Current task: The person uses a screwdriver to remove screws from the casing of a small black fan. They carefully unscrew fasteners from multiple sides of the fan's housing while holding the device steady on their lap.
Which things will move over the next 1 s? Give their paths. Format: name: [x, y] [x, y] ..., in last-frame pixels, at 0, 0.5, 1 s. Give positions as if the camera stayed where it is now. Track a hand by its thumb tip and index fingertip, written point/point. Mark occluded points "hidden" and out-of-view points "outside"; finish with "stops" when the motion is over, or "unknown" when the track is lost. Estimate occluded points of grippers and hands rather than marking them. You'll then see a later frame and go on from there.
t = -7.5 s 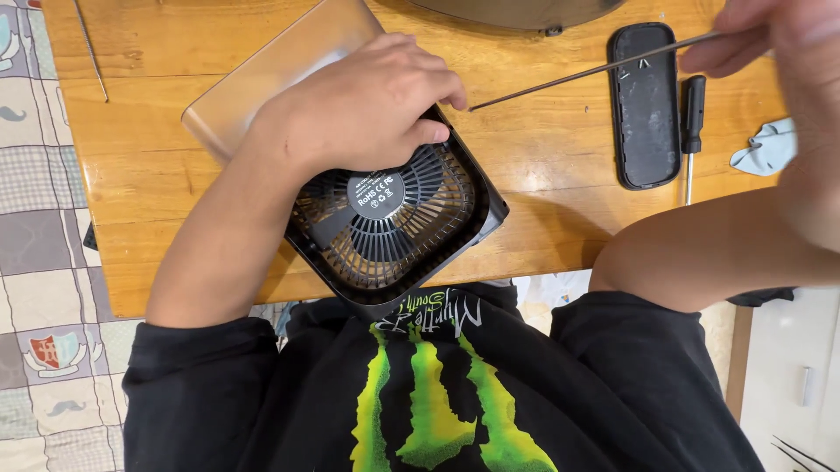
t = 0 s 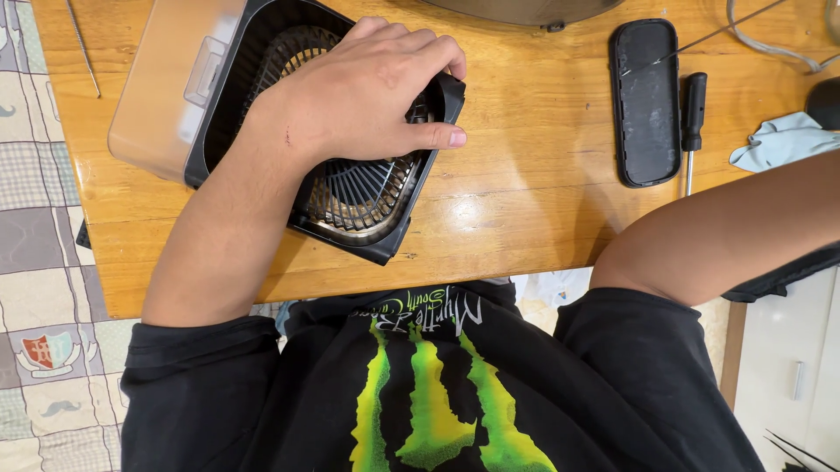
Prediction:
small black fan with translucent water tank: [308, 118] [294, 131] [299, 140]
left hand: [457, 143]/[451, 85] [378, 199]/[364, 169] [377, 276]/[353, 237]

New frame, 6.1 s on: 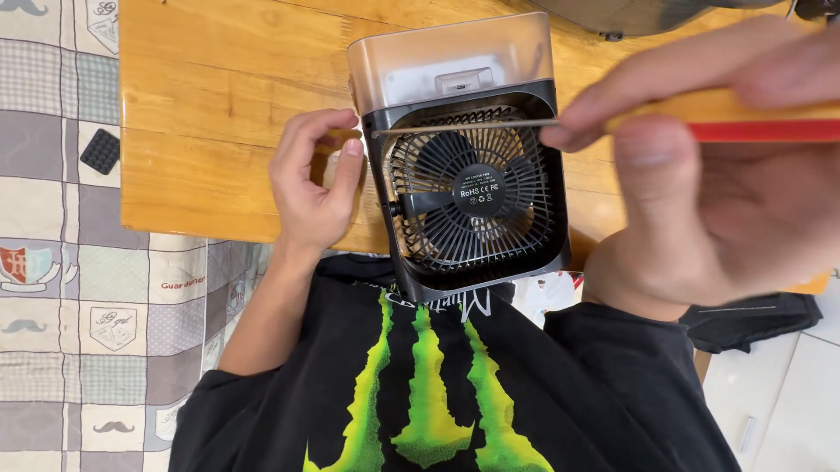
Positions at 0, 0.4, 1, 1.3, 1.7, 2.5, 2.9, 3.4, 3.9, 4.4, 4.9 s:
small black fan with translucent water tank: [466, 164] [463, 164] [463, 164] [461, 164] [467, 173] [489, 168] [487, 167] [421, 192] [431, 184] [427, 193] [426, 191]
long screwdriver with yellow and red handle: hidden hidden [550, 116] [520, 114] [505, 70] [632, 44] [598, 34] [572, 26] [547, 18] outside [552, 4]
left hand: [353, 139]/[352, 119] [359, 144]/[355, 118] [359, 145]/[358, 121] [358, 145]/[359, 123] [368, 145]/[369, 124] [411, 147]/[389, 124] [426, 136]/[392, 34] [359, 232]/[282, 127] [407, 145]/outside [435, 52]/[443, 58] [435, 53]/[442, 56]

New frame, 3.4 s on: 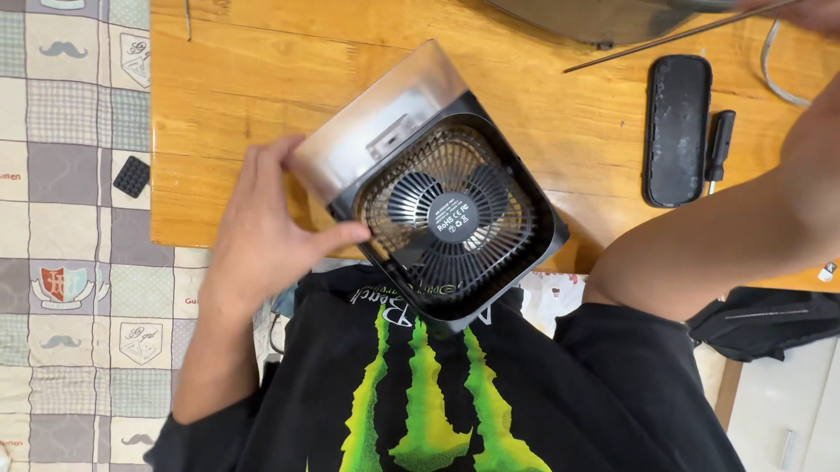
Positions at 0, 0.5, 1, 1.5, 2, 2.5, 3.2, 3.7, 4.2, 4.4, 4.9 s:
small black fan with translucent water tank: [430, 194] [439, 183] [437, 195] [435, 193] [435, 194] [438, 214] stops
long screwdriver with yellow and red handle: [562, 25] [539, 20] outside [544, 8] [538, 16] [529, 41] [527, 35] [533, 23] [537, 37] [532, 51] [533, 40]
left hand: [372, 234]/[297, 139] [415, 147]/outside [439, 60]/[447, 66] [438, 61]/[445, 64] [433, 67]/[452, 62] [426, 100]/[456, 104] stops

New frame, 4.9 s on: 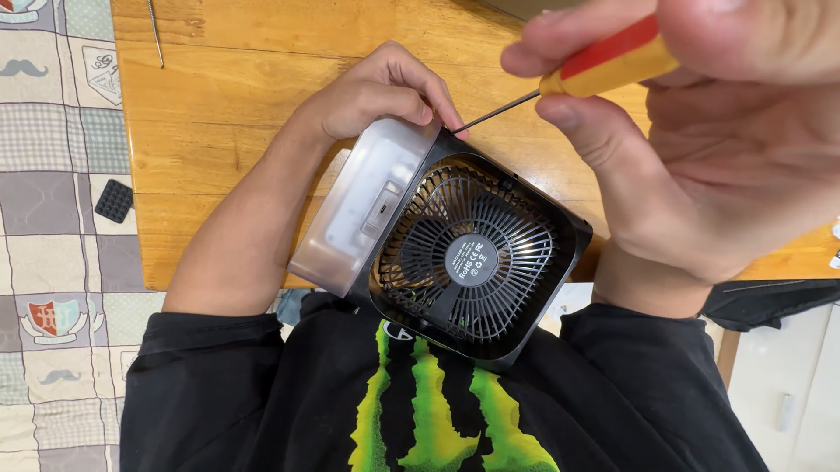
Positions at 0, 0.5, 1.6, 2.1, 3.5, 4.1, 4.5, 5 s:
right hand: [536, 42]/outside [507, 75]/[610, 31] [508, 81]/outside [518, 67]/outside [503, 66]/outside [507, 65]/[632, 4] [502, 69]/[601, 48] [518, 47]/[595, 67]

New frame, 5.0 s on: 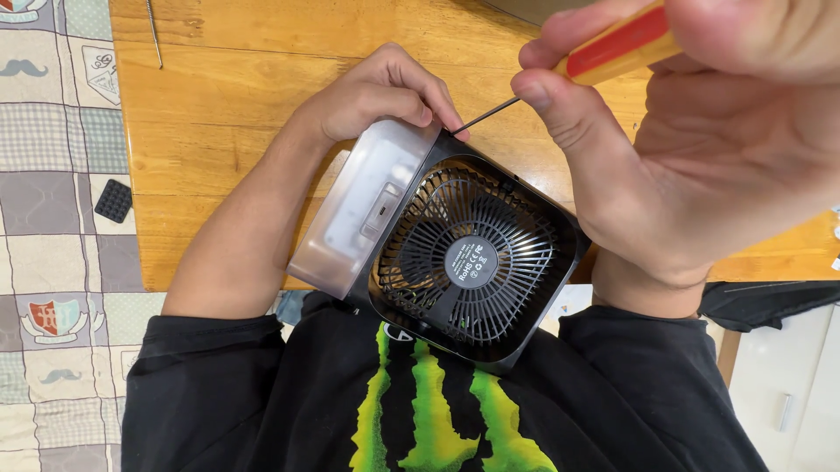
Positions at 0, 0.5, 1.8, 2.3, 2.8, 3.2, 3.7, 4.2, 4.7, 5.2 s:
small black fan with translucent water tank: [444, 244] [444, 244] [444, 247] [444, 247] [445, 245] [427, 231] [422, 237] stops
long screwdriver with yellow and red handle: [562, 73] [560, 82] [698, 156] [722, 155] [651, 164] [589, 121] [566, 103] [581, 121] [574, 127] [570, 123]
left hand: [428, 122]/[460, 130] [428, 123]/[461, 129] [424, 127]/[460, 134] [425, 126]/[459, 135] [426, 126]/[459, 133] [385, 99]/[412, 107] [415, 120]/[404, 128] [473, 162]/[480, 143] [454, 161]/[475, 151] [450, 151]/[476, 147]
right hand: [521, 49]/[599, 70] [526, 57]/[667, 8] [691, 166]/[734, 120] [697, 134]/[780, 96] [622, 144]/[668, 156] [590, 106]/[604, 113] [585, 92]/[600, 95] [597, 95]/[615, 97] [592, 101]/[612, 103] [586, 95]/[608, 92]

